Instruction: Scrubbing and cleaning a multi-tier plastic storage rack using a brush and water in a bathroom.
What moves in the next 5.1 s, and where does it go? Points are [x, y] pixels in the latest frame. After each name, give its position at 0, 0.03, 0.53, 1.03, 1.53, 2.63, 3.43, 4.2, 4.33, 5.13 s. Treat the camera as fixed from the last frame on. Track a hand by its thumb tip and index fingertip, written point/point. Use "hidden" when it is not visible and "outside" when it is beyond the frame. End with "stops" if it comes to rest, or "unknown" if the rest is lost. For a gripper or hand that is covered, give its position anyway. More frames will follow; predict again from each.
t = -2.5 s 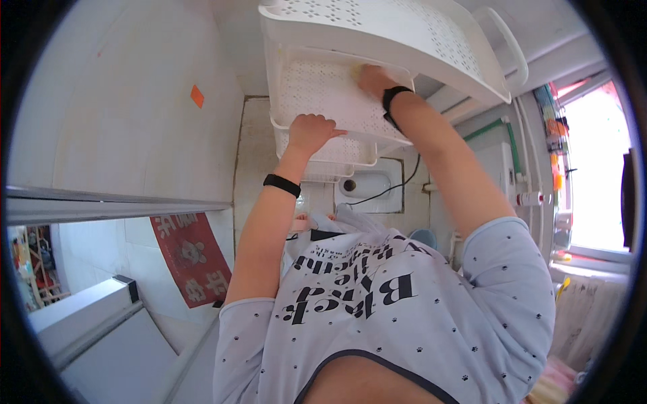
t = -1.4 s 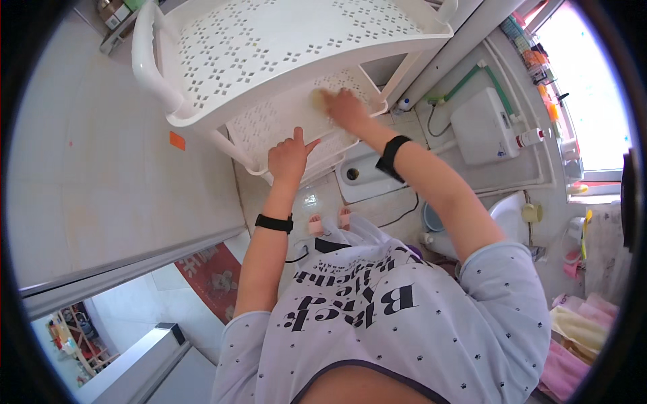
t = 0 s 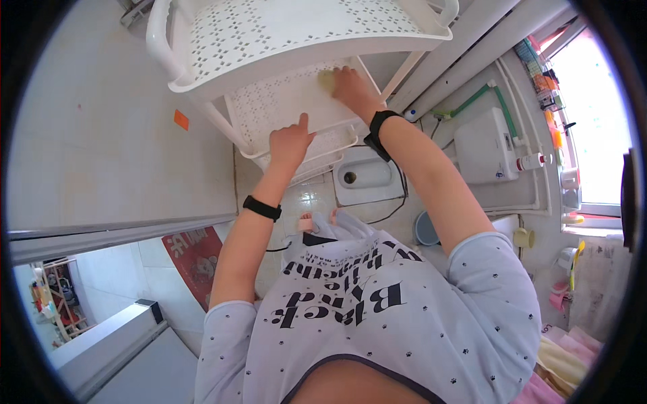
white multi-tier plastic storage rack: [298, 101] [300, 101] [299, 100] [289, 105] [298, 92] [268, 79] [264, 73] [285, 72] [276, 80] [267, 109]
pale yellow scrub brush: [329, 81] [325, 83] [321, 72] [322, 65] [322, 58] [274, 51] [257, 49] [285, 48] [266, 58] [308, 90]
left hand: [318, 136]/[301, 124] [322, 134]/[307, 121] [333, 133]/[325, 119] [332, 130]/[327, 116] [339, 128]/[327, 113] [321, 101]/[300, 105] [316, 87]/[301, 88] [327, 100]/[309, 100] [324, 103]/[306, 104] [302, 128]/[291, 130]
right hand: [337, 91]/[331, 68] [333, 94]/[326, 71] [330, 72]/[321, 55] [300, 51]/[302, 41] [324, 50]/[322, 42] [288, 50]/[280, 43] [274, 42]/[272, 38] [292, 53]/[292, 44] [274, 60]/[273, 51] [318, 105]/[310, 83]

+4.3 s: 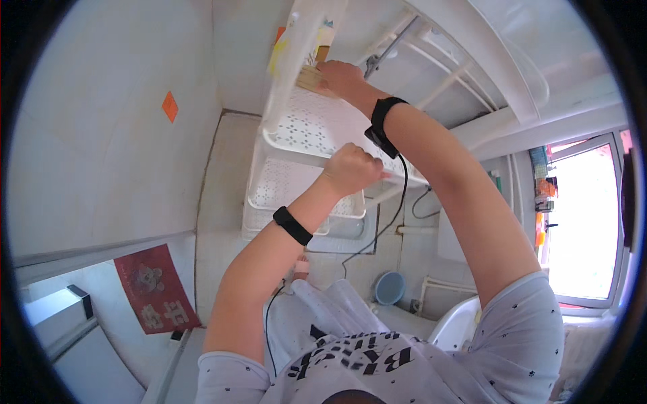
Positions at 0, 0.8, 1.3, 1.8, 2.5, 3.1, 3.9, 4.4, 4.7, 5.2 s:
white multi-tier plastic storage rack: [334, 121] [313, 157] [323, 157] [351, 126] [346, 130] [358, 124] [447, 171] [358, 155] [350, 151] [340, 140]
pale yellow scrub brush: [315, 80] [352, 142] [359, 160] [397, 127] [441, 165] [446, 164] [404, 176] [393, 171] [395, 159] [384, 168]
left hand: [384, 178]/[362, 171] [350, 199]/[336, 198] [334, 212]/[343, 206] [348, 182]/[360, 178] [356, 181]/[341, 171] [356, 181]/[340, 169] [451, 187]/[444, 178] [371, 209]/[368, 198] [374, 199]/[366, 191] [356, 201]/[356, 192]
right hand: [325, 87]/[326, 75] [359, 167]/[355, 134] [369, 179]/[376, 161] [399, 150]/[414, 126] [428, 183]/[443, 161] [430, 180]/[454, 161] [399, 191]/[409, 166] [380, 192]/[392, 160] [382, 180]/[392, 150] [371, 182]/[390, 157]

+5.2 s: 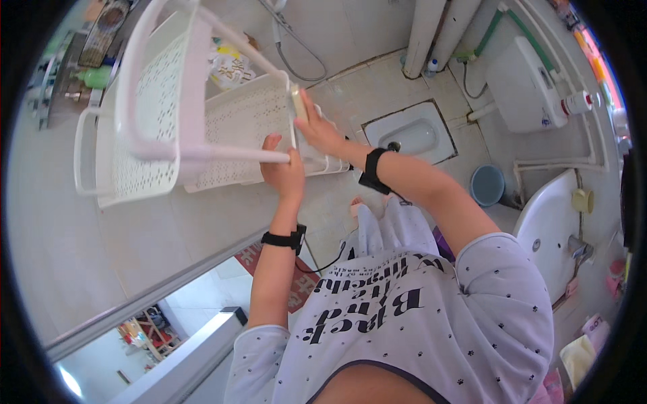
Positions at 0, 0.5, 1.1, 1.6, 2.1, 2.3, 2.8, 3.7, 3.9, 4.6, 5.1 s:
white multi-tier plastic storage rack: [235, 129] [238, 127] [227, 126] [227, 128] [234, 143] [247, 134] [243, 140] [238, 136] [241, 137] [249, 136] [249, 143]
pale yellow scrub brush: [299, 106] [292, 128] [278, 69] [262, 51] [348, 67] [323, 103] [280, 87] [268, 62] [287, 66] [281, 58] [291, 71]
left hand: [287, 149]/[282, 144] [281, 152]/[268, 136] [285, 146]/[281, 139] [288, 141]/[277, 129] [312, 95]/[297, 91] [294, 134]/[284, 128] [277, 149]/[266, 148] [291, 135]/[277, 134] [281, 142]/[270, 146] [289, 139]/[278, 146] [289, 143]/[280, 153]
right hand: [294, 126]/[301, 92] [292, 138]/[290, 106] [274, 79]/[283, 54] [260, 69]/[274, 43] [341, 87]/[359, 52] [333, 110]/[324, 72] [282, 102]/[275, 87] [284, 60]/[268, 49] [292, 75]/[273, 67] [300, 74]/[279, 64] [309, 80]/[290, 69]

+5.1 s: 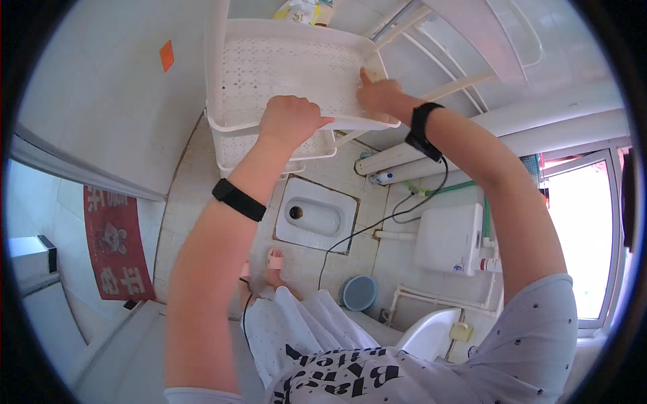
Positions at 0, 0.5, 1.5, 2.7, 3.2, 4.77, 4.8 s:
white multi-tier plastic storage rack: [298, 79] [302, 74] [305, 57] [300, 66] [305, 69] [334, 64] [333, 61]
pale yellow scrub brush: [372, 81] [335, 54] [330, 32] [265, 62] [314, 53] [370, 112] [365, 109]
left hand: [334, 122]/[309, 121] [341, 124]/[319, 120] [336, 106]/[314, 105] [334, 117]/[312, 111] [336, 121]/[313, 112] [347, 95]/[327, 97] [348, 93]/[328, 95]
right hand: [378, 101]/[369, 78] [348, 68]/[340, 38] [327, 32]/[329, 20] [271, 66]/[290, 40] [301, 63]/[318, 43] [368, 106]/[379, 111] [361, 102]/[374, 107]

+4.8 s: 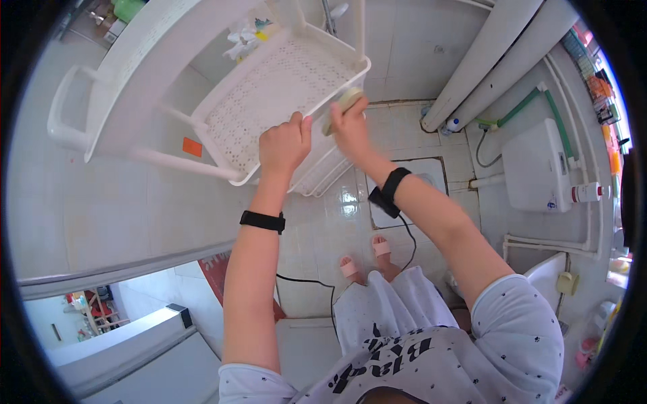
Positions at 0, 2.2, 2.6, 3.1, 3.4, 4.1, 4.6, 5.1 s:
white multi-tier plastic storage rack: [276, 101] [299, 179] [297, 180] [295, 181] [300, 176] [308, 175] stops
pale yellow scrub brush: [343, 110] [278, 155] [277, 157] [304, 151] [296, 146] [296, 165] [282, 134] [320, 120]
left hand: [306, 117]/[297, 127] [296, 186]/[294, 197] [293, 188]/[292, 199] [291, 189]/[288, 200] [292, 185]/[290, 196] stops
right hand: [331, 109]/[352, 99] [285, 163]/[275, 145] [281, 168]/[272, 147] [301, 163]/[292, 139] [298, 157]/[292, 132] [305, 179]/[295, 153] [289, 146]/[281, 121] [322, 132]/[320, 107]

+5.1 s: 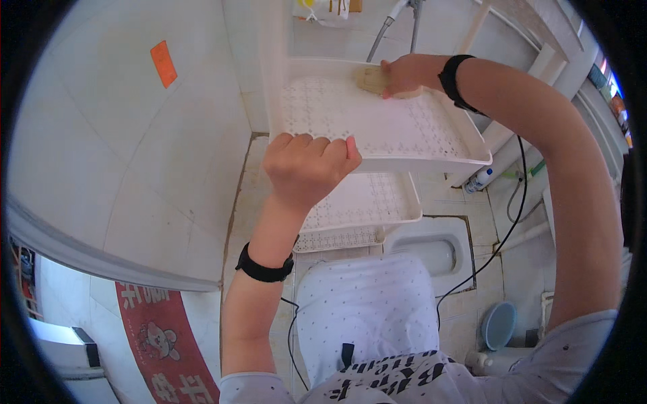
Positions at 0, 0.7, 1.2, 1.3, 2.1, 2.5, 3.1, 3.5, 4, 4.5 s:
white multi-tier plastic storage rack: [374, 116] [373, 124] [384, 119] [383, 119] [377, 118] [373, 120] [388, 118] [366, 124] [364, 121] [358, 127]
pale yellow scrub brush: [378, 81] [352, 79] [323, 80] [319, 80] [323, 97] [328, 109] [356, 112] [280, 110] [281, 112] [278, 132]
left hand: [341, 140]/[324, 165] [343, 144]/[324, 171] [339, 138]/[326, 164] [339, 138]/[327, 162] [337, 139]/[323, 166] [335, 138]/[321, 166] [331, 137]/[320, 167] [324, 143]/[313, 174] stops
right hand: [379, 97]/[379, 65] [358, 97]/[358, 65] [327, 101]/[332, 59] [327, 100]/[332, 59] [309, 99]/[313, 75] [327, 114]/[322, 82] [345, 124]/[333, 93] [264, 95]/[287, 97] [264, 96]/[279, 99] [263, 107]/[274, 95]

